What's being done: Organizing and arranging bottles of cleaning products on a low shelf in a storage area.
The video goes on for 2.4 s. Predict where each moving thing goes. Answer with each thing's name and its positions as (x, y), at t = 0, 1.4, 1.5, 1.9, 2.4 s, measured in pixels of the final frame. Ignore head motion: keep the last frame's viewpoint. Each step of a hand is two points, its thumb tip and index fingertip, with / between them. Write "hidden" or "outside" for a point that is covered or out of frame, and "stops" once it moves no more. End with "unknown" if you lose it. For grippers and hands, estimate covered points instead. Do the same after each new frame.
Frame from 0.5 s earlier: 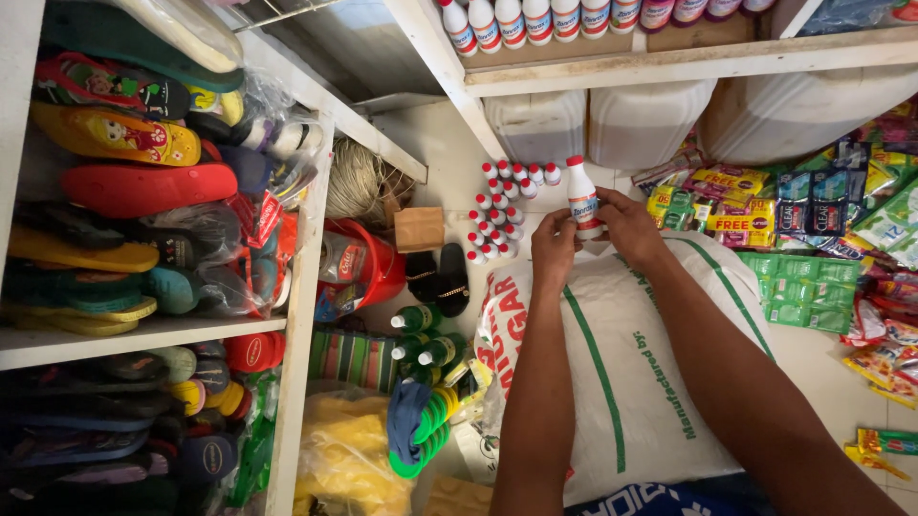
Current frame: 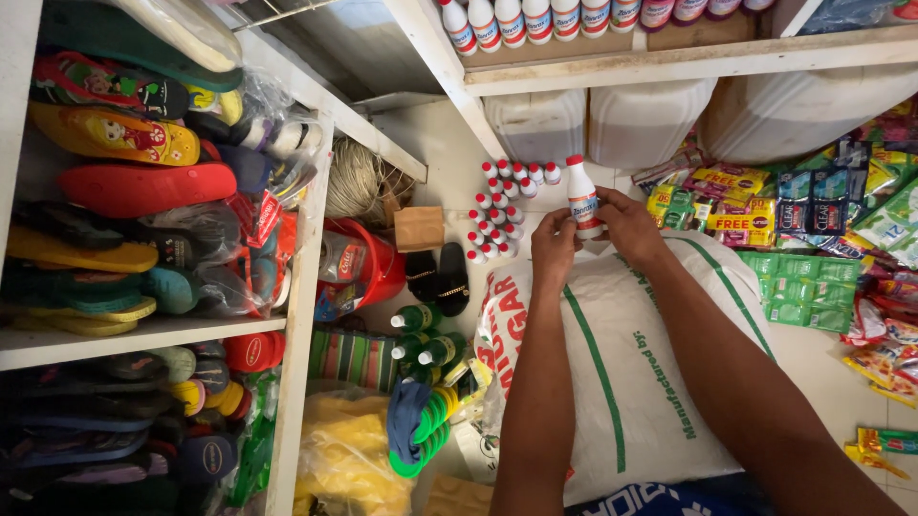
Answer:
small white bleach bottle with red cap: (582, 198) (604, 70) (616, 22) outside outside
left hand: (571, 221)/(571, 212) (584, 107)/(582, 98) (597, 64)/(595, 59) outside outside
right hand: (600, 211)/(591, 190) (599, 113)/(605, 72) (610, 72)/(622, 27) outside outside

